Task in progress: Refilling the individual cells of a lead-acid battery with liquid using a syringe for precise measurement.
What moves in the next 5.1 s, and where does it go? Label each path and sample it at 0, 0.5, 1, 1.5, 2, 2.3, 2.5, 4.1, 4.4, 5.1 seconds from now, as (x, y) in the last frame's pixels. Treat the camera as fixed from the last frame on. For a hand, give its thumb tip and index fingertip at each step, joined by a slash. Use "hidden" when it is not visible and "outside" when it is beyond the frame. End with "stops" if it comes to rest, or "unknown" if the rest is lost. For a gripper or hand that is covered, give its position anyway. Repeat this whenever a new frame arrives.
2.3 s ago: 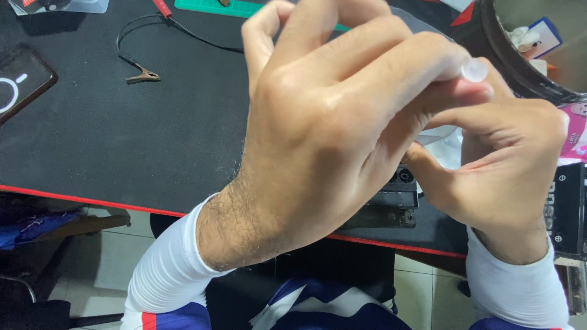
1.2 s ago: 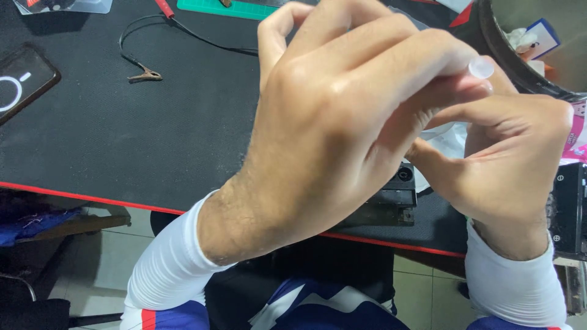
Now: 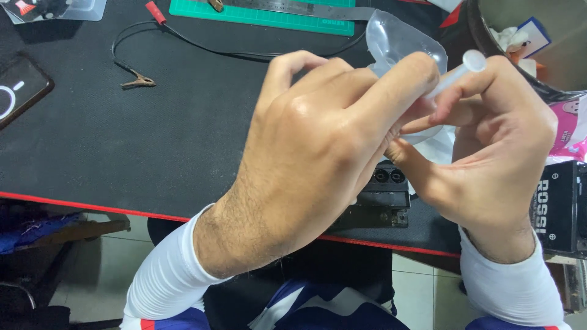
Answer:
thin syringe with needle: (435, 93) (437, 97) (417, 103) (417, 110) (426, 102) (424, 106) (417, 109) hidden hidden (412, 178)
black battery with six open cells: (374, 198) (374, 198) (374, 198) (374, 198) (374, 198) (374, 198) (374, 198) (360, 207) (360, 200) (357, 202)
left hand: (424, 94)/(413, 96) (425, 89)/(415, 113) (412, 94)/(384, 116) (405, 110)/(394, 114) (412, 96)/(404, 110) (399, 112)/(408, 118) (393, 107)/(402, 112) (326, 211)/(319, 168) stops
right hand: (386, 130)/(439, 120) (381, 124)/(445, 126) (382, 131)/(434, 125) (384, 126)/(433, 123) (373, 136)/(434, 115) (378, 129)/(432, 108) (381, 129)/(430, 108) unknown

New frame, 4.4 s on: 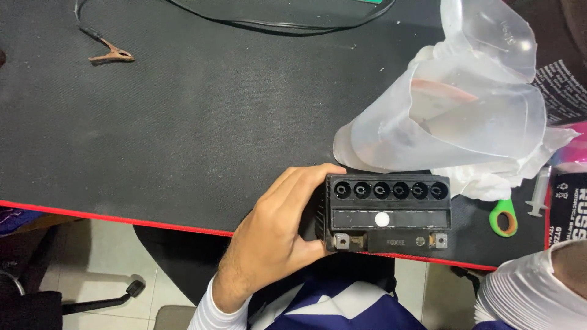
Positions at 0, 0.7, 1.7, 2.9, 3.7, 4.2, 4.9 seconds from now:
thin syringe with needle: hidden (474, 209) (378, 200) (386, 200) (390, 200) (393, 200) (428, 206)
left hand: (354, 232)/(340, 173) (352, 232)/(340, 176) (347, 233)/(335, 175) (348, 233)/(335, 173) (348, 232)/(336, 173) (348, 232)/(335, 173) (343, 238)/(335, 174)

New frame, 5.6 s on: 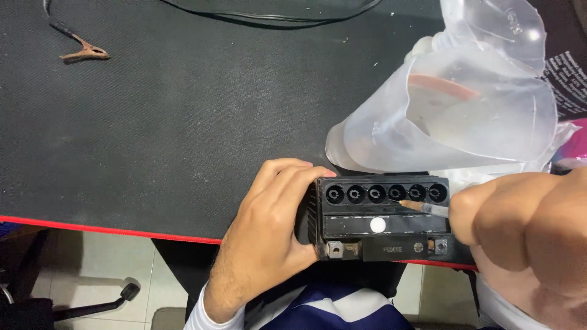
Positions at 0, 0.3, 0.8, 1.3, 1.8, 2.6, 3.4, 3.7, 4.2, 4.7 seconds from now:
thin syringe with needle: (437, 210) (458, 197) (398, 292) (386, 287) (380, 278) (385, 290) (406, 304) (399, 298) (419, 301) (410, 288)
left hand: (342, 239)/(331, 173) (356, 284)/(308, 188) outside (364, 326)/outside outside outside outside outside outside outside
right hand: (518, 289)/outside (511, 244)/(544, 274) outside outside (360, 322)/(384, 326) (360, 316)/(388, 310) (377, 309)/(409, 314) (374, 307)/(407, 312) (386, 294)/(424, 306) (391, 295)/(429, 305)

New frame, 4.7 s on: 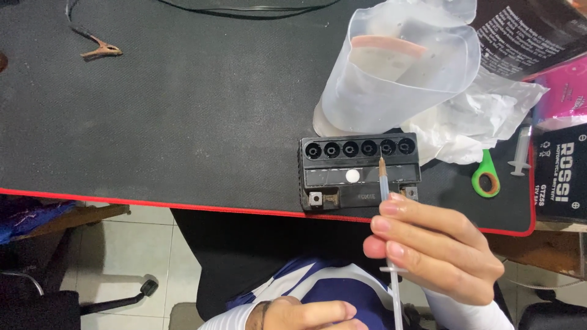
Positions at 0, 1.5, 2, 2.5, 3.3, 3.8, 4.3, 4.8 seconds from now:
thin syringe with needle: (390, 242) (363, 247) (357, 246) (400, 252) (570, 137) (515, 144) (468, 135) (433, 126)
right hand: (364, 240)/(392, 239) (338, 247)/(361, 242) (333, 244)/(355, 241) (375, 246)/(398, 245) (548, 130)/(511, 123) (541, 130)/(512, 139) (502, 118)/(464, 129) (451, 110)/(428, 130)

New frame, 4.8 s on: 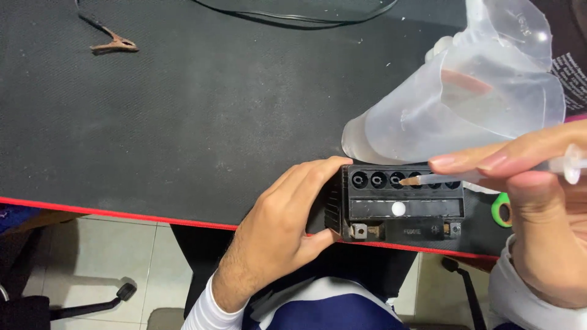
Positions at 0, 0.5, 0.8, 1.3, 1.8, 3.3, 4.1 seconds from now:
thin syringe with needle: (504, 171) (518, 172) (556, 185) (567, 204) outside outside outside
black battery with six open cells: (401, 204) (403, 204) (404, 202) (402, 204) (404, 205) (412, 210) (408, 208)
left hand: (337, 223)/(346, 165) (340, 224)/(350, 162) (347, 220)/(353, 160) (345, 221)/(351, 166) (349, 224)/(355, 166) (370, 246)/(365, 176) (365, 240)/(359, 168)
right hand: (537, 162)/(491, 172) (552, 183)/(564, 177) outside/(543, 184) outside/(573, 187) outside outside outside

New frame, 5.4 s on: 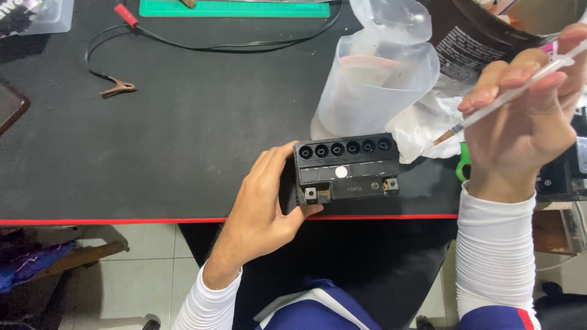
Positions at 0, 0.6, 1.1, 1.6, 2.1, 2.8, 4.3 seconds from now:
thin syringe with needle: (512, 94) (464, 112) (479, 111) (526, 69) (509, 49) outside hidden
black battery with six open cells: (347, 170) (309, 177) (292, 181) stops
translucent plastic container with flip lid: (374, 87) (374, 87) (374, 87) (374, 87) (365, 97) (282, 82) (292, 81)
left hand: (320, 203)/(305, 148) (287, 212)/(273, 156) (243, 224)/(243, 145) (299, 149)/(315, 97) (321, 143)/(340, 111) (233, 134)/(268, 75) (219, 12)/(223, 11)
right hand: (547, 54)/(558, 23) (491, 100)/(511, 62) (526, 87)/(496, 87) outside/(563, 41) (582, 15)/outside outside (293, 42)/(346, 24)

